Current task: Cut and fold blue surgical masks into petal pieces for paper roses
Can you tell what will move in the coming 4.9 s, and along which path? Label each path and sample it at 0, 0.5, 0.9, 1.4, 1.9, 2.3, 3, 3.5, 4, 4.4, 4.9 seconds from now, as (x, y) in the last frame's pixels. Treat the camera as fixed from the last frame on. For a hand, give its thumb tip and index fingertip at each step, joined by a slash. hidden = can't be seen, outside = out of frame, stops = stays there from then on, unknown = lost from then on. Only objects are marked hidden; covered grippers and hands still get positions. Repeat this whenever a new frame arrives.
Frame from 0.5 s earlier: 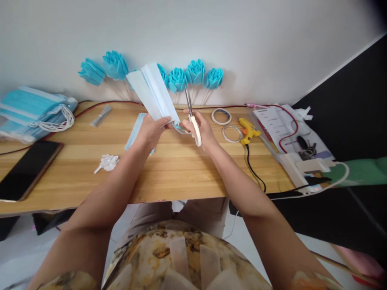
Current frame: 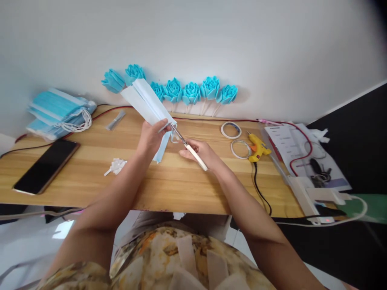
pale pleated mask sheet: (148, 103) (149, 98) (150, 96) (161, 101) (157, 98) (162, 101) (162, 100) (162, 101) (161, 101) (161, 102) (159, 104)
left hand: (170, 120)/(165, 119) (173, 119)/(167, 118) (176, 120)/(170, 117) (182, 125)/(177, 125) (181, 123)/(175, 125) (183, 126)/(179, 126) (182, 126)/(177, 126) (182, 126)/(176, 125) (181, 127)/(176, 125) (181, 127)/(176, 125) (178, 123)/(173, 119)
right hand: (178, 154)/(176, 145) (179, 152)/(177, 146) (180, 148)/(177, 142) (180, 149)/(177, 138) (179, 149)/(176, 140) (179, 146)/(177, 139) (180, 146)/(177, 139) (179, 146)/(177, 140) stops

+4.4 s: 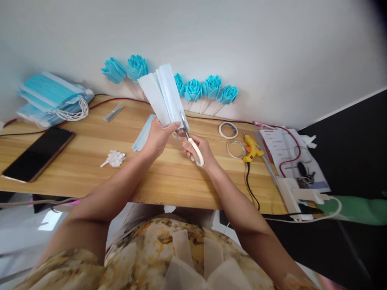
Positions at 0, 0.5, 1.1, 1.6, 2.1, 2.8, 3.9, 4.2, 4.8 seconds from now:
pale pleated mask sheet: (163, 97) (161, 99) (171, 100) (170, 101) (169, 102) (168, 103) (170, 108) stops

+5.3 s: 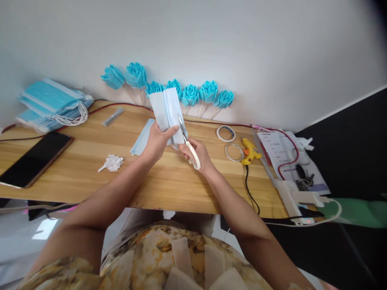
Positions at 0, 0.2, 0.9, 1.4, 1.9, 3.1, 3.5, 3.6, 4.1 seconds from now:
pale pleated mask sheet: (167, 114) (167, 113) (166, 115) (168, 120) (171, 122) (170, 122) (168, 124) (168, 124) (173, 129)

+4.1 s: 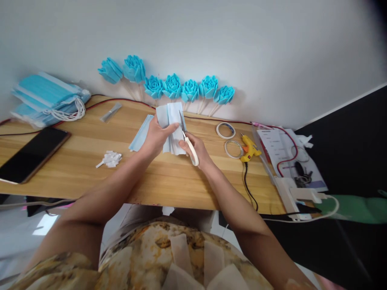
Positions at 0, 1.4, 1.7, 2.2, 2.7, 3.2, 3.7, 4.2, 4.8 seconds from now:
pale pleated mask sheet: (172, 125) (172, 126) (168, 128) (173, 133) (174, 134) (174, 134) (172, 136) (173, 139) (174, 139)
left hand: (180, 123)/(171, 116) (180, 123)/(171, 117) (176, 118)/(166, 103) (182, 124)/(173, 105) (182, 124)/(173, 106) (181, 125)/(173, 106) (178, 121)/(169, 102) (182, 125)/(174, 106) (181, 124)/(174, 107)

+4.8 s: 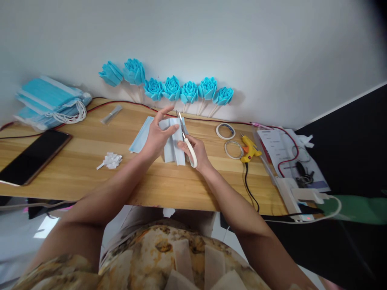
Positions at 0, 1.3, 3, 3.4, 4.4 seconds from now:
white-handled scissors: (186, 141) (191, 147) (215, 149) (202, 152) (185, 148)
pale pleated mask sheet: (174, 140) (172, 142) (133, 121) hidden hidden
thin mask edge strip: hidden hidden (173, 133) (173, 133) (149, 137)
left hand: (180, 125)/(173, 108) (182, 126)/(174, 106) (132, 101)/(128, 64) unknown
right hand: (174, 143)/(183, 147) (176, 141)/(181, 145) (209, 125)/(184, 132) (208, 125)/(182, 134) (176, 145)/(179, 135)

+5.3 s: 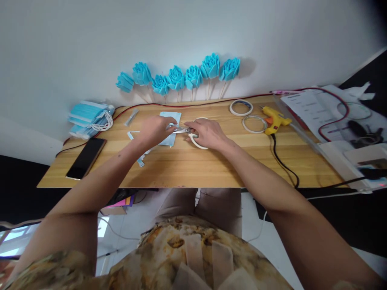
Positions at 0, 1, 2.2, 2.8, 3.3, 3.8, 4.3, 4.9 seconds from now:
white-handled scissors: (192, 132) (237, 125) (249, 129) stops
pale pleated mask sheet: hidden (103, 168) (122, 162) (125, 146) (164, 124) (214, 95) (210, 121) (217, 121)
flat stack of trimmed blue masks: (170, 129) (170, 129) (178, 132) (176, 125) (179, 125) (179, 125) (179, 125) (184, 134)
thin mask edge strip: (174, 127) (141, 137) (147, 133) (138, 133) (130, 132) stops
left hand: (174, 127)/(174, 124) (132, 142)/(131, 132) (148, 137)/(146, 135) (143, 95)/(150, 90) (151, 98)/(156, 87) (148, 130)/(151, 129) unknown
right hand: (187, 139)/(185, 126) (233, 130)/(235, 123) (181, 131)/(188, 124) (174, 115)/(180, 110) (174, 123)/(173, 128) (215, 98)/(216, 99) (215, 111)/(213, 113) (186, 136)/(186, 122)

